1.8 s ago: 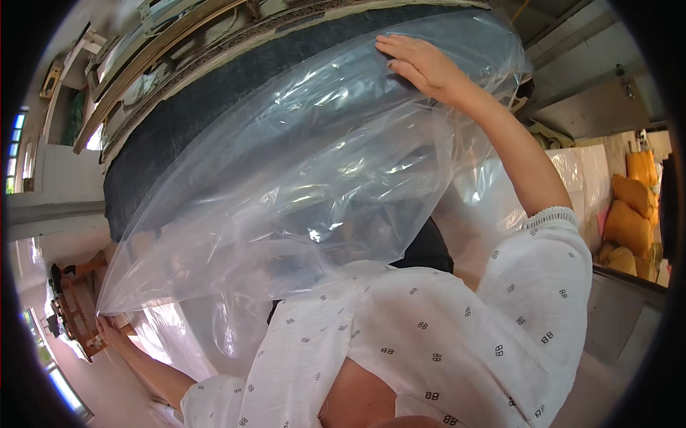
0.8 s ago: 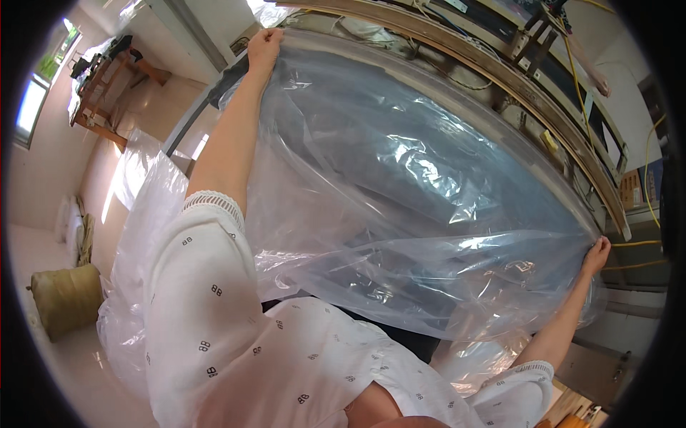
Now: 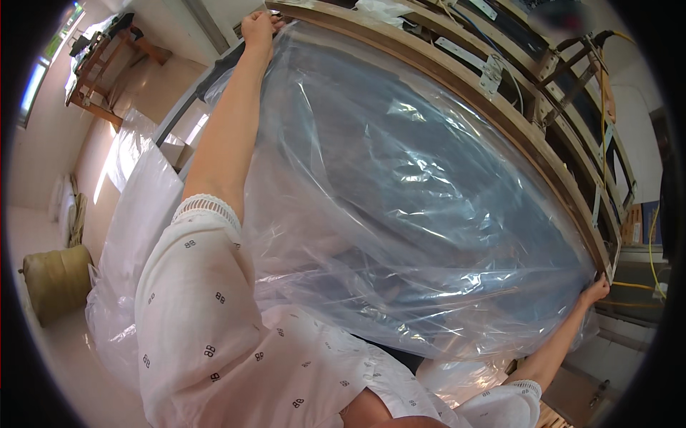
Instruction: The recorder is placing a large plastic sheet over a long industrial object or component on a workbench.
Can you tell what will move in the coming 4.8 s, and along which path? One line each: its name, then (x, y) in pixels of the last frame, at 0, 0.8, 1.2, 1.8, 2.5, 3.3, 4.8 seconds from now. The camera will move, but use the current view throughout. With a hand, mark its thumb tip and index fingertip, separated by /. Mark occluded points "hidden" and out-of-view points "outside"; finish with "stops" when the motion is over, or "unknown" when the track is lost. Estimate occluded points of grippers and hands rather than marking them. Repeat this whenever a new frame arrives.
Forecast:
large clear plastic sheet: (402, 203) (371, 190) (343, 199) (434, 251) (464, 274) (421, 287) (435, 212)
left hand: (274, 13)/(275, 11) (228, 23)/(240, 30) (192, 69)/(201, 67) (191, 37)/(181, 32) (308, 108)/(303, 104) (181, 167)/(185, 158) (318, 19)/(313, 21)
right hand: (605, 274)/(600, 280) (584, 306)/(594, 304) (578, 320)/(588, 319) (538, 338)/(555, 321) (551, 284)/(570, 274) (577, 242)/(576, 242) (593, 241)/(586, 247)

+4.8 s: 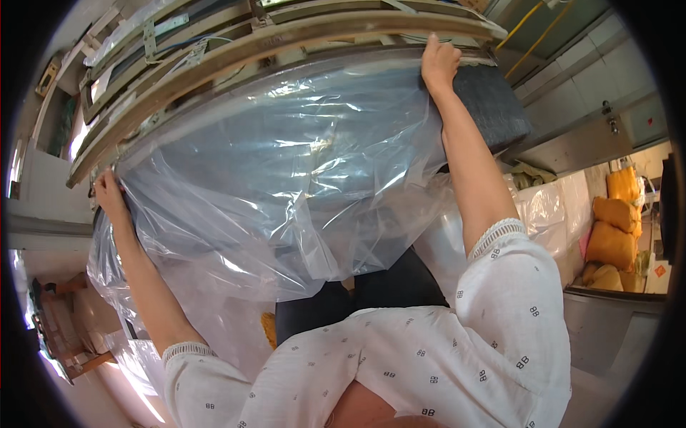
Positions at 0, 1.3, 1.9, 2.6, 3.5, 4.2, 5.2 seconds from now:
large clear plastic sheet: (284, 182) (262, 270) (336, 289) (372, 297) (437, 234) (423, 239) (389, 191)
left hand: (108, 170)/(109, 172) (107, 319)/(104, 310) (340, 276)/(344, 263) (371, 380)/(395, 358) (468, 107)/(462, 99) (443, 97)/(431, 97) (198, 223)/(207, 193)
right hand: (432, 37)/(437, 47) (438, 178)/(443, 171) (544, 213)/(537, 212) (457, 140)/(450, 140) (539, 97)/(517, 94) (533, 155)/(512, 134) (537, 118)/(514, 114)

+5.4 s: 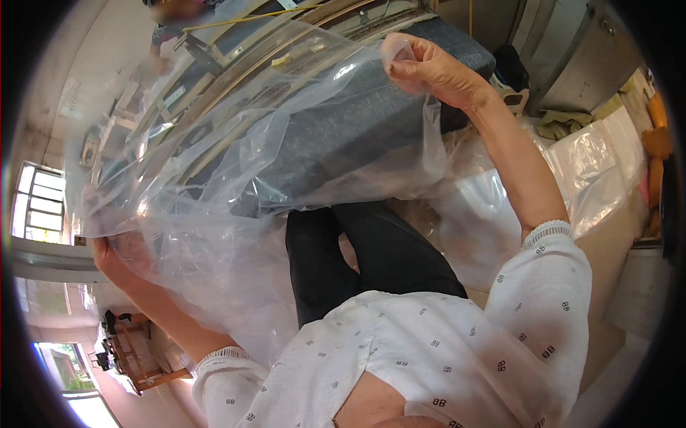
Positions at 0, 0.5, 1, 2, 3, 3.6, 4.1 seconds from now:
large clear plastic sheet: (257, 160) (238, 137) (264, 138) (328, 185) (313, 190) (303, 182) (302, 197)
left hand: (99, 225)/(101, 201) (42, 180)/(42, 163) (161, 248)/(176, 217) (223, 185)/(222, 184) (212, 143)/(209, 154) (200, 157)/(203, 166) (200, 186)/(200, 185)
right hand: (395, 64)/(388, 62) (412, 43)/(418, 37) outside (396, 8)/(393, 6) (345, 43)/(351, 36) (354, 31)/(366, 32) (343, 69)/(350, 67)

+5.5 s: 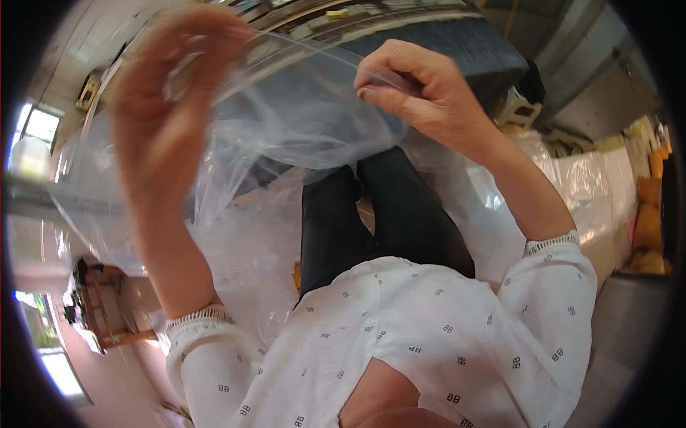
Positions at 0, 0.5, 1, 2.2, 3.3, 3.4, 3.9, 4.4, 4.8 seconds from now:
large clear plastic sheet: (257, 139) (309, 133) (331, 94) (411, 86) (518, 92) (518, 92) (518, 92) (518, 92) (294, 156)
large clear plastic sheet: hidden (495, 192) (495, 192) (495, 192) (562, 202) (576, 200) (536, 153) (278, 212) (265, 246)
left hand: (218, 51)/(233, 20) (105, 127)/(102, 118) (142, 213)/(139, 212) (253, 86)/(251, 74) (440, 107)/(446, 78) (524, 182)/(529, 147) (430, 121)/(429, 109) (153, 186)/(148, 177) (180, 250)/(178, 239)
right hand: (374, 95)/(371, 87) (523, 173)/(524, 170) outside (525, 69)/(524, 77) (560, 195)/(560, 190) (531, 183)/(529, 179) (614, 151)/(611, 133) (263, 327)/(223, 297) (254, 181)/(226, 165)

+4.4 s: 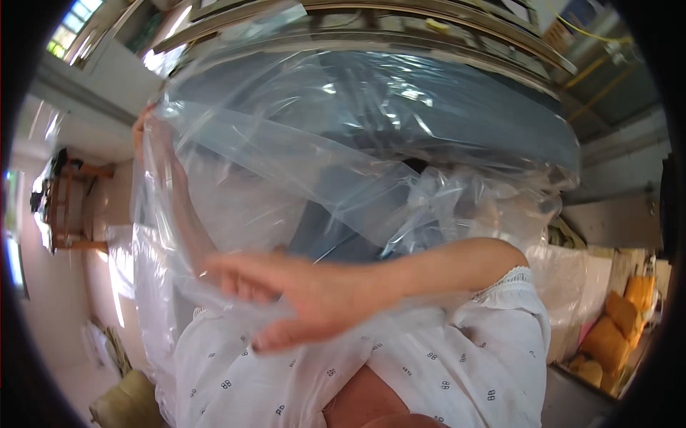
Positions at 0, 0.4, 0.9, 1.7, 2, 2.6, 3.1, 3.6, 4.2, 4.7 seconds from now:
large clear plastic sheet: (364, 107) (324, 138) (314, 127) (314, 109) (334, 101) (333, 106) (368, 111) (383, 106) (369, 115) (371, 118)
large clear plastic sheet: (300, 198) (265, 221) (260, 207) (229, 185) (255, 168) (253, 177) (330, 207) (396, 178) (390, 187) (396, 195)
left hand: (171, 109)/(170, 97) (171, 187)/(174, 174) (227, 90)/(228, 92) (152, 111)/(151, 110) (157, 100)/(154, 101) (149, 103)/(149, 102) (154, 95)/(151, 95) (159, 90)/(156, 90) (138, 109)/(136, 108) (141, 110)/(138, 109)
right hand: (264, 337)/(222, 286) (283, 150)/(262, 120) (279, 150)/(259, 113) (380, 234)/(340, 256) (377, 138)/(366, 194) (356, 188)/(358, 202) (487, 277)/(496, 277) (546, 191)/(572, 147) (579, 139)/(583, 138) (547, 225)/(563, 194)

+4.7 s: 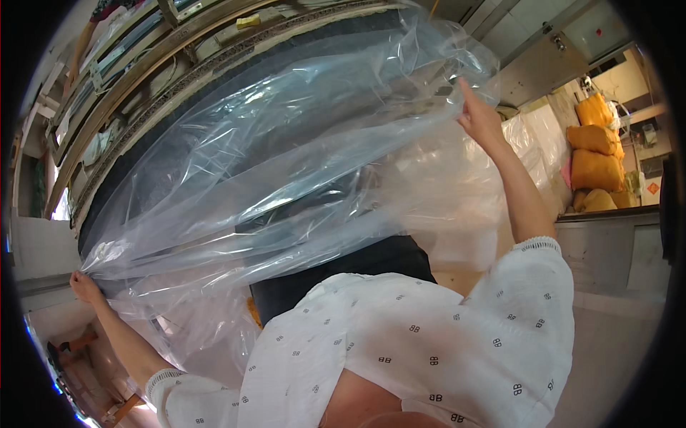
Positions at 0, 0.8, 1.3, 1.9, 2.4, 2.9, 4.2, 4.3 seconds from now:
large clear plastic sheet: (252, 134) (257, 124) (258, 133) (231, 151) (222, 151) (213, 156) (295, 113) (294, 114)
large clear plastic sheet: (305, 193) (296, 179) (282, 189) (252, 194) (248, 199) (237, 202) (315, 178) (315, 179)
left hand: (76, 271)/(73, 272) (75, 280)/(74, 281) (69, 345)/(66, 338) (80, 202)/(82, 204) (82, 199)/(79, 204) (75, 221)/(77, 218) (154, 190)/(153, 191) (144, 203)/(143, 204)
right hand: (464, 119)/(460, 82) (368, 48)/(374, 51) (343, 37)/(347, 35) outside outside outside (383, 37)/(390, 20) (382, 41)/(388, 23)

